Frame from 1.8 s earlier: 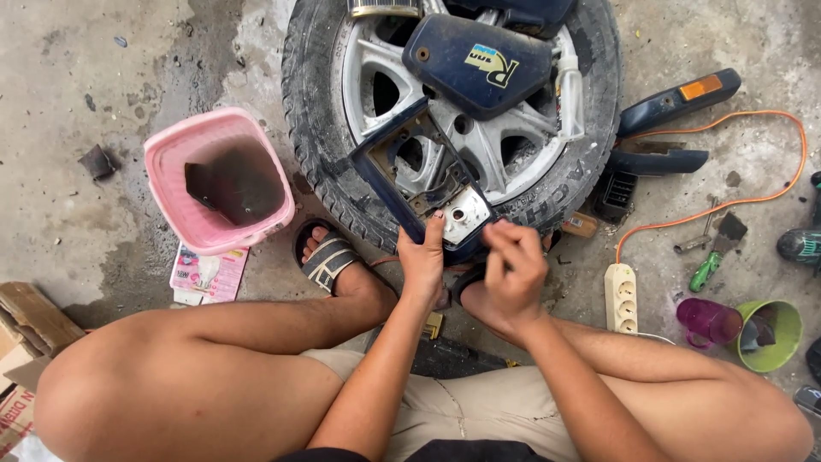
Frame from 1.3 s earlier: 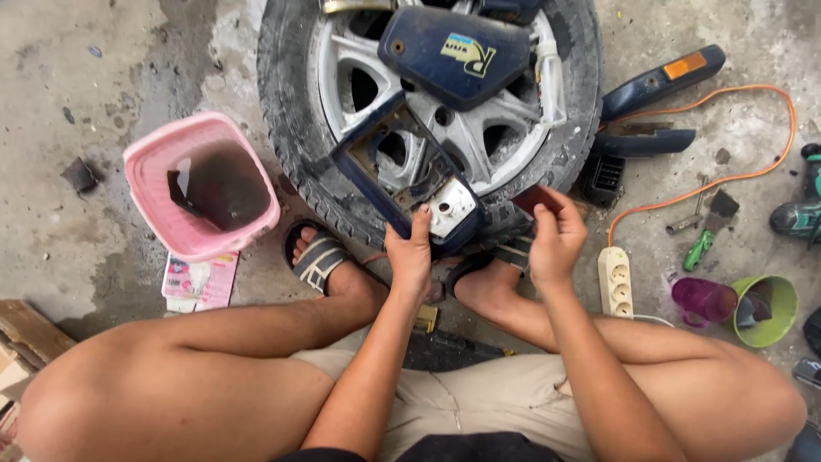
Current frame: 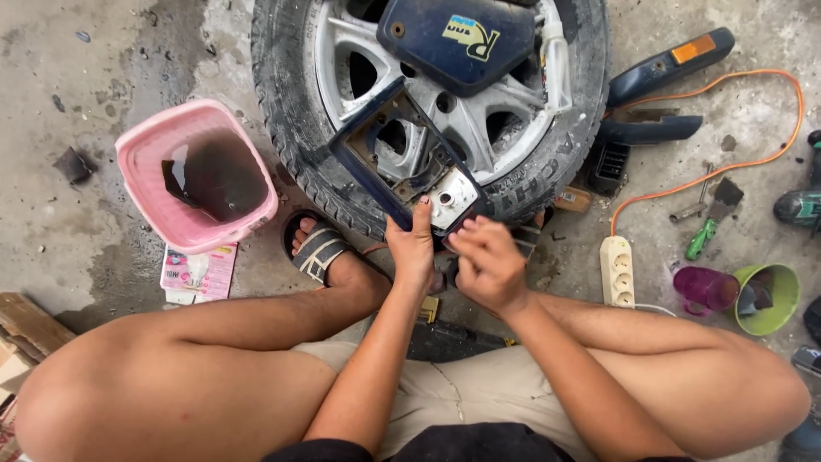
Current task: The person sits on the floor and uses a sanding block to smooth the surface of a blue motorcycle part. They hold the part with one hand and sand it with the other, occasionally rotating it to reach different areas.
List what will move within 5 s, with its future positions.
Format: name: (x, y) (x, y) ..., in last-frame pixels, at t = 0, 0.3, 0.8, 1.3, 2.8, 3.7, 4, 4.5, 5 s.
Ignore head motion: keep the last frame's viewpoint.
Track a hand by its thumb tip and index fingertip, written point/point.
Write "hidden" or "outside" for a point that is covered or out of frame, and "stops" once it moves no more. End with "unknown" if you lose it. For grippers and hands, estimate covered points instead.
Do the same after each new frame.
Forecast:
small reddish-brown sanding block: (463, 232) (484, 208) (465, 234) (505, 206) (477, 203) (478, 203) (467, 218) (473, 214) (516, 192)
right hand: (473, 235)/(455, 232) (485, 222)/(468, 219) (482, 218)/(467, 225) (510, 213)/(526, 180) (478, 225)/(467, 208) (486, 222)/(476, 204) (483, 230)/(473, 213) (478, 232)/(467, 214) (530, 199)/(530, 172)

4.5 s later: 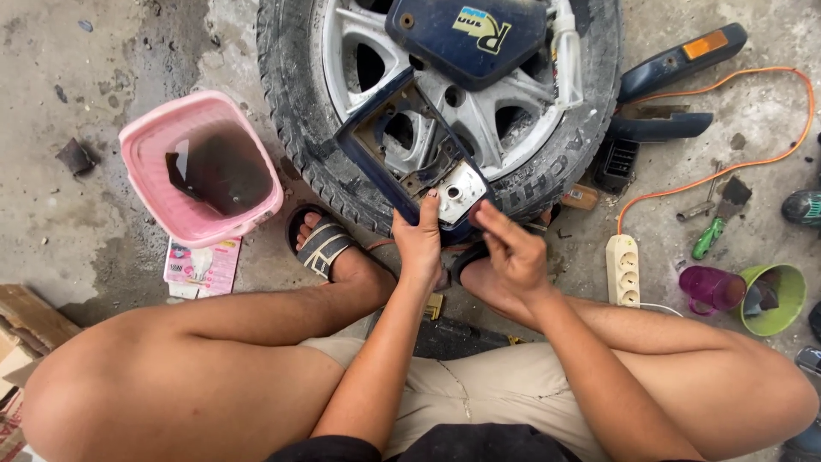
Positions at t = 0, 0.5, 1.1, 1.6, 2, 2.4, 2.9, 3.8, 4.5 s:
small reddish-brown sanding block: (477, 213) (521, 191) (486, 205) (482, 208) (484, 204) (491, 193) stops
right hand: (482, 231)/(472, 213) (535, 198)/(536, 170) (487, 228)/(481, 204) (488, 228)/(476, 215) (493, 215)/(481, 201) (500, 217)/(486, 204) stops

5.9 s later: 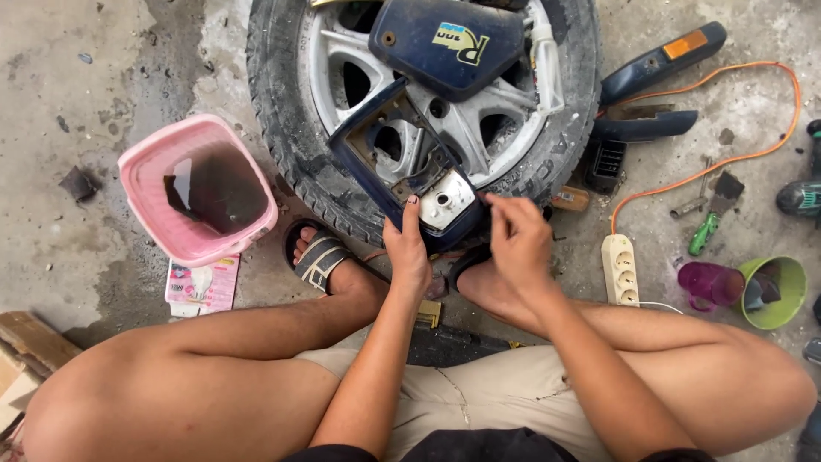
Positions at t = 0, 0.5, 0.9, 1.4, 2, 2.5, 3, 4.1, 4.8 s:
dark blue motorcycle headlight housing: (408, 163) (412, 170) (405, 170) (406, 172) (404, 169) (406, 176) stops
small reddish-brown sanding block: (488, 200) (521, 210) (497, 213) (500, 216) (491, 224) (491, 228) (493, 227) (497, 217) (490, 223)
left hand: (413, 203)/(415, 206) (415, 199)/(411, 210) (424, 203)/(412, 212) (426, 205)/(405, 205) (425, 206)/(401, 201) (424, 206)/(402, 202) (424, 207)/(394, 203) (426, 214)/(407, 212) (425, 208)/(402, 204)
right hand: (496, 215)/(482, 202) (541, 203)/(553, 192) (480, 212)/(487, 207) (480, 211)/(488, 209) (483, 206)/(493, 208) (484, 209)/(492, 216) (484, 211)/(489, 208) stops

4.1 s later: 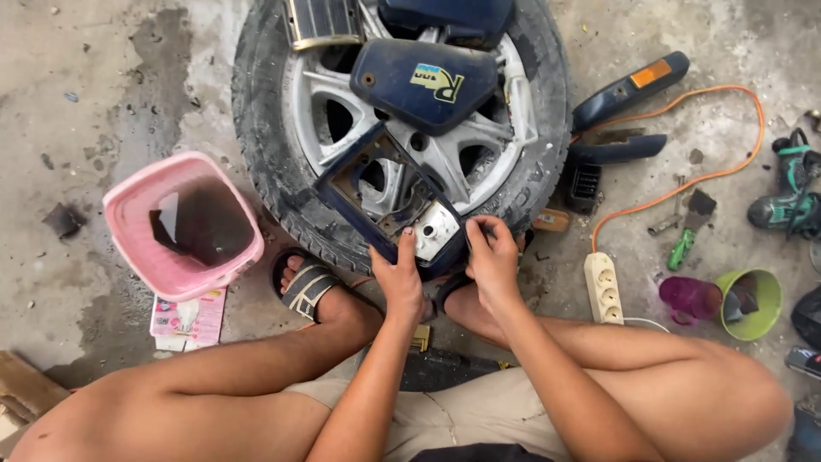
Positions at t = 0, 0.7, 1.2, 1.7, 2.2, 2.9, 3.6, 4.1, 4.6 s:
dark blue motorcycle headlight housing: (390, 199) (393, 194) (397, 194) (397, 190) (393, 192) (388, 185) (376, 178) stops
small reddish-brown sanding block: (482, 231) (476, 237) (478, 235) (479, 235) (496, 230) (475, 223) (457, 221) (460, 236) (457, 236)
left hand: (413, 231)/(395, 229) (413, 224)/(391, 221) (416, 225)/(386, 220) (414, 225)/(390, 219) (393, 221)/(392, 227) (396, 218)/(388, 221) (421, 219)/(366, 198) stops
right hand: (470, 227)/(472, 227) (465, 224)/(471, 224) (463, 227)/(470, 227) (469, 220)/(474, 220) (513, 213)/(495, 207) (465, 237)/(468, 210) (465, 242)/(454, 228) (457, 244)/(448, 230) (457, 244)/(449, 233)

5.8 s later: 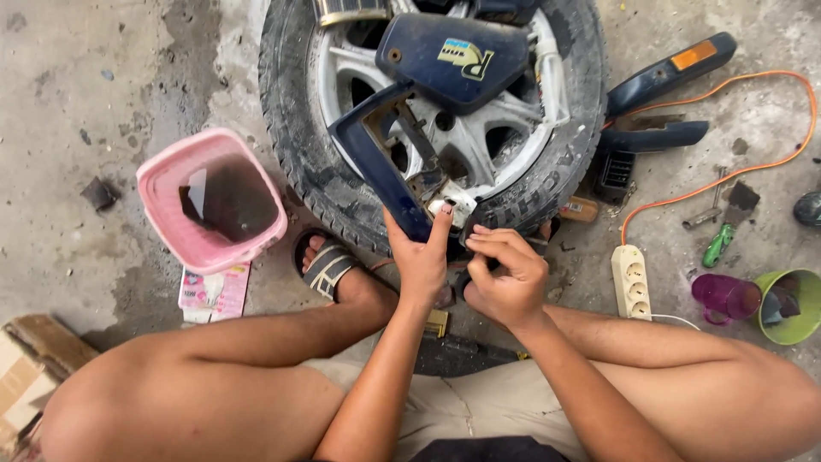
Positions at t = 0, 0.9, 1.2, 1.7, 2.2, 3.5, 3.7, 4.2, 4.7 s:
small reddish-brown sanding block: (473, 239) (477, 233) (518, 207) (470, 240) (460, 243) (485, 224) (467, 241) (494, 221) (478, 232)
left hand: (447, 210)/(390, 192) (443, 210)/(388, 191) (433, 215)/(386, 196) stops
right hand: (481, 244)/(470, 235) (481, 240)/(470, 234) (523, 216)/(516, 201) (472, 240)/(461, 233) (459, 248)/(449, 241) (474, 234)/(464, 230) (468, 240)/(457, 234) (488, 219)/(493, 210) (464, 244)/(466, 228)

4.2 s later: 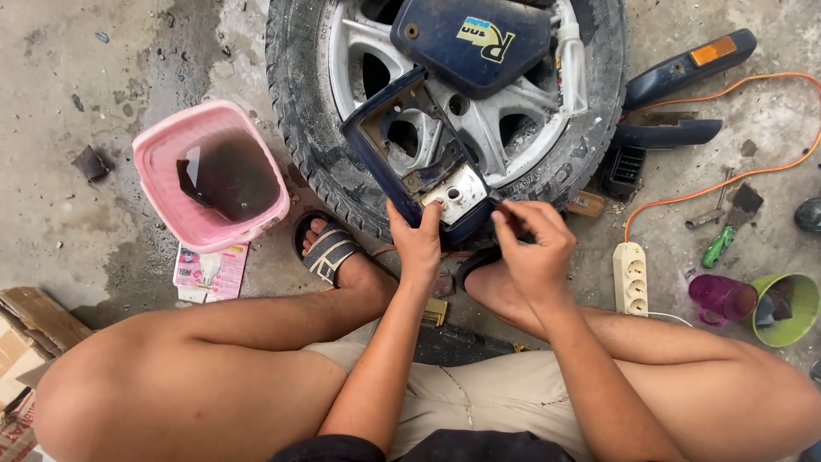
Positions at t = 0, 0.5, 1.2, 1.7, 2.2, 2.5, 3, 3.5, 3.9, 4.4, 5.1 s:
small reddish-brown sanding block: (505, 213) (489, 224) (471, 227) (477, 229) (474, 230) (494, 208) (536, 200) (490, 221) (492, 211) (501, 212) (542, 185)
right hand: (499, 211)/(506, 202) (474, 236)/(477, 220) (467, 233)/(463, 223) (466, 234)/(462, 227) (462, 239)/(459, 230) (472, 230)/(469, 229) (534, 202)/(532, 191) (472, 233)/(464, 218) (475, 230)/(469, 213) (488, 220)/(481, 205) (547, 195)/(540, 184)

